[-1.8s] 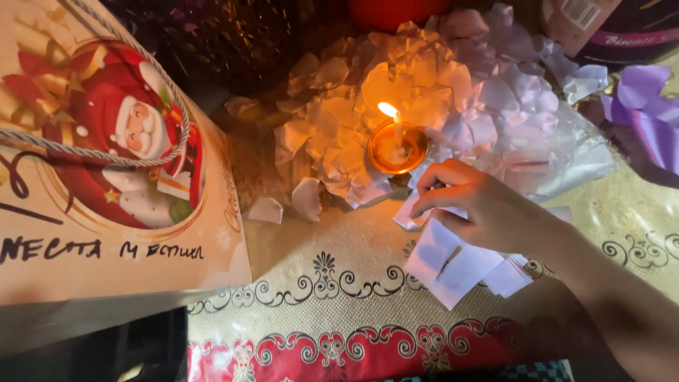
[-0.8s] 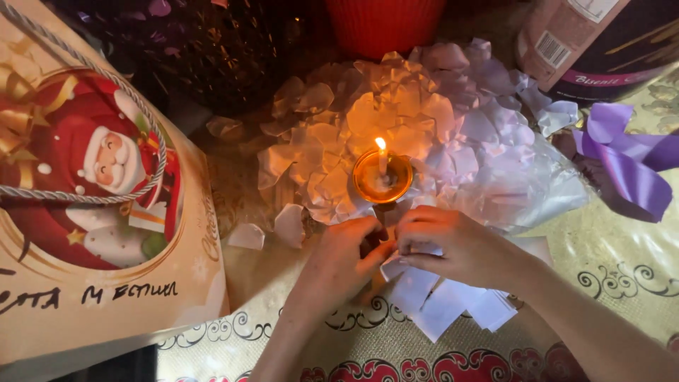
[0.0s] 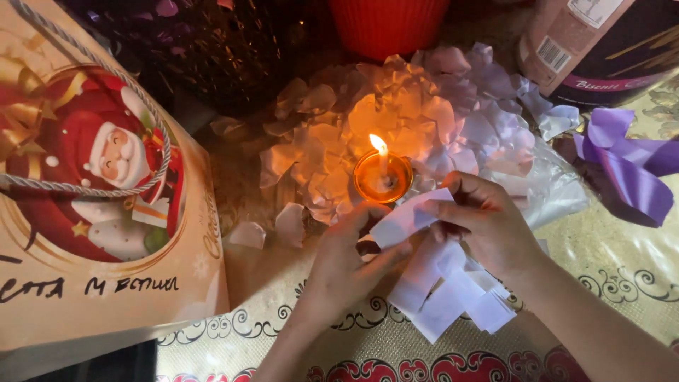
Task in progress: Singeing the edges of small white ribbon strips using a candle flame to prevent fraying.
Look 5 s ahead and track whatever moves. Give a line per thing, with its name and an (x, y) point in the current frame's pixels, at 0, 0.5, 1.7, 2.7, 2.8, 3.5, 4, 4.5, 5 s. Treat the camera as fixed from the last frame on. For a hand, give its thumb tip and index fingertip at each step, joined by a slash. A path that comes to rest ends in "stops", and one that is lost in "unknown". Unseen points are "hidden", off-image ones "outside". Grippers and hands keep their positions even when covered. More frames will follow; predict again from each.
small white ribbon strip: (410, 218) (392, 225) (387, 212) (381, 221) (380, 214) (375, 209) (380, 209) (390, 209) (395, 215)
left hand: (406, 244)/(399, 230) (365, 216)/(360, 195) (408, 243)/(410, 232) (395, 234)/(391, 242) (395, 230)/(383, 240) (392, 232)/(384, 238) (400, 234)/(388, 241) (403, 238)/(390, 238) (400, 237)/(391, 226)
right hand: (430, 210)/(449, 209) (418, 222)/(417, 218) (420, 214)/(421, 221) (417, 229)/(414, 228) (417, 223)/(412, 222) (412, 242)/(401, 238) (409, 237)/(409, 235) (409, 242)/(411, 230) (410, 240)/(414, 239)

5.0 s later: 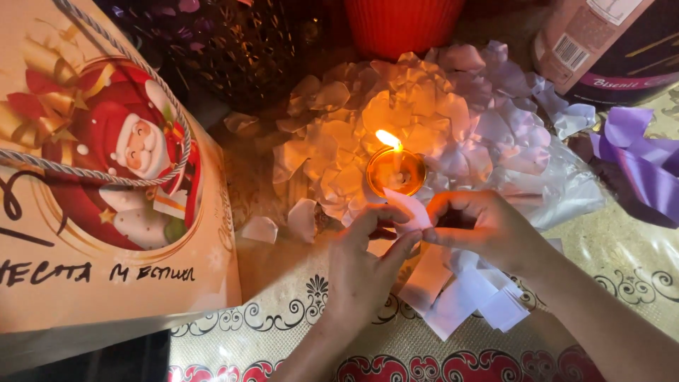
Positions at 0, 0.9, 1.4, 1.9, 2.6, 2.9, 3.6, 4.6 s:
small white ribbon strip: (408, 211) (383, 211) (425, 187) (411, 176) (411, 174) (410, 174) (396, 212) (412, 202)
left hand: (414, 232)/(404, 221) (402, 228)/(396, 234) (425, 238)/(426, 200) (424, 240)/(417, 184) (421, 238)/(414, 190) (416, 235)/(411, 190) (416, 232)/(415, 218) (390, 217)/(383, 185)
right hand: (423, 236)/(427, 235) (420, 229)/(416, 231) (435, 174)/(438, 177) (416, 151)/(419, 151) (415, 147)/(415, 143) (417, 150)/(425, 146) (435, 211)/(434, 212) (449, 193)/(450, 181)

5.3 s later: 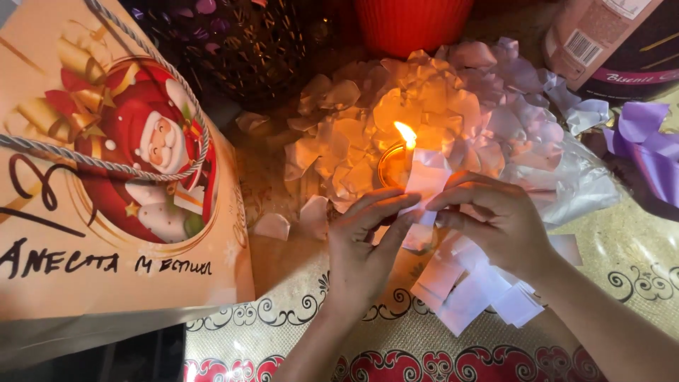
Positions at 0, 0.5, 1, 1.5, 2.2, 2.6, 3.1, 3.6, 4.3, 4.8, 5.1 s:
small white ribbon strip: (426, 186) (433, 183) (436, 185) (424, 201) (418, 206) (433, 155) (428, 143) (427, 146) (413, 199) (407, 199) (405, 205)
left hand: (415, 214)/(418, 197) (420, 215)/(427, 197) (424, 225)/(429, 221) (424, 227)/(400, 217) (416, 215)/(399, 200) (417, 211)/(413, 220) (417, 212)/(414, 217) (418, 211)/(420, 213) (409, 208)/(409, 206) (416, 211)/(407, 216) (413, 213)/(407, 207)
right hand: (437, 214)/(430, 208) (435, 215)/(439, 202) (440, 216)/(460, 197) (437, 231)/(455, 200) (428, 232)/(431, 224) (429, 158)/(441, 165) (427, 146)/(435, 148) (434, 153)/(429, 142) (435, 221)/(433, 210) (434, 221)/(439, 217) (434, 223)/(437, 221)

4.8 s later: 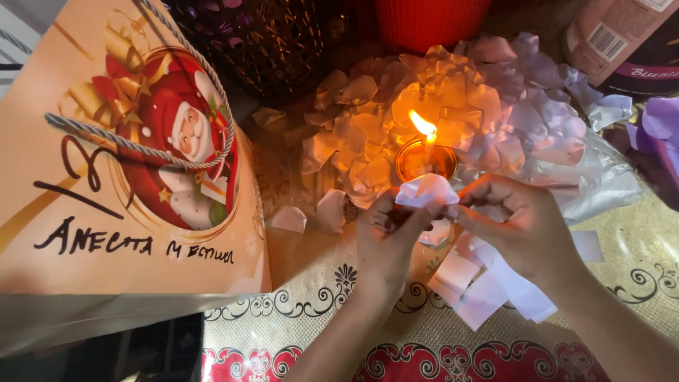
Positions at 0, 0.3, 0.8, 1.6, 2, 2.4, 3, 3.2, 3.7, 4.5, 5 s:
small white ribbon strip: hidden hidden hidden (453, 206) (449, 217) (453, 183) (433, 188) (425, 186) (427, 183) (436, 191) (427, 193)
left hand: (436, 204)/(427, 208) (432, 205)/(426, 200) (456, 240)/(442, 236) (478, 244)/(481, 236) (424, 202)/(421, 201) (440, 213)/(458, 189) (446, 208)/(440, 214) (437, 208)/(430, 212) (435, 208)/(431, 210) (446, 208)/(438, 204) (436, 207)/(430, 214)
right hand: (454, 214)/(458, 211) (453, 216)/(456, 214) (534, 142)/(548, 104) (460, 199)/(454, 198) (449, 218)/(449, 216) (468, 198)/(465, 198) (458, 204)/(447, 204) (467, 196)/(448, 184) (461, 212)/(447, 213) (455, 211)/(472, 196) (450, 218)/(448, 195)

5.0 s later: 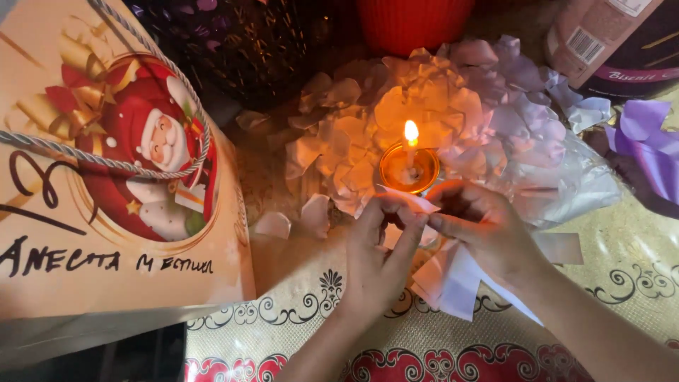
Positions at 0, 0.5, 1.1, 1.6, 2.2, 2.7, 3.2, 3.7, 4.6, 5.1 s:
small white ribbon strip: (410, 199) (414, 198) (398, 189) (400, 191) (442, 173) (428, 167) (426, 170) (424, 173) (393, 221) (403, 212)
left hand: (417, 215)/(411, 222) (424, 216)/(416, 217) (412, 209)/(412, 199) (417, 216)/(419, 201) (437, 226)/(445, 191) (431, 225)/(434, 180) (427, 222)/(430, 181) (420, 221)/(429, 186) (419, 216)/(425, 213) (390, 202)/(386, 185)
right hand: (433, 223)/(431, 200) (436, 227)/(440, 221) (437, 209)/(431, 214) (437, 220)/(435, 210) (452, 163)/(460, 161) (439, 148)/(445, 139) (434, 149)/(447, 158) (434, 154)/(443, 160) (428, 219)/(436, 224) (431, 216)/(434, 215)

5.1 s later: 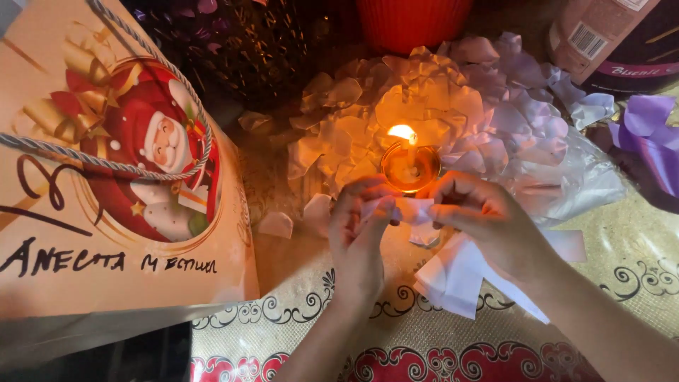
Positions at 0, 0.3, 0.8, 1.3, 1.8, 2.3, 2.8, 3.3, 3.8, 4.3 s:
small white ribbon strip: (401, 210) (414, 197) (416, 184) (425, 179) (430, 176) (426, 179) (402, 193) (400, 204) (435, 190) (439, 140)
left hand: (388, 200)/(384, 184) (399, 207)/(394, 184) (403, 204)/(407, 188) (413, 208)/(412, 186) (407, 209)/(431, 201) (416, 211)/(415, 210) (407, 217)/(379, 216) (399, 204)/(378, 197) (423, 213)/(416, 205) (425, 215)/(422, 207)
right hand: (429, 214)/(432, 213) (443, 182)/(452, 173) (424, 215)/(415, 205) (427, 208)/(426, 199) (432, 209)/(457, 193) (432, 212)/(459, 196) (419, 229)/(423, 203) (421, 223)/(433, 226) (437, 191)/(439, 187) (437, 139)/(449, 139)

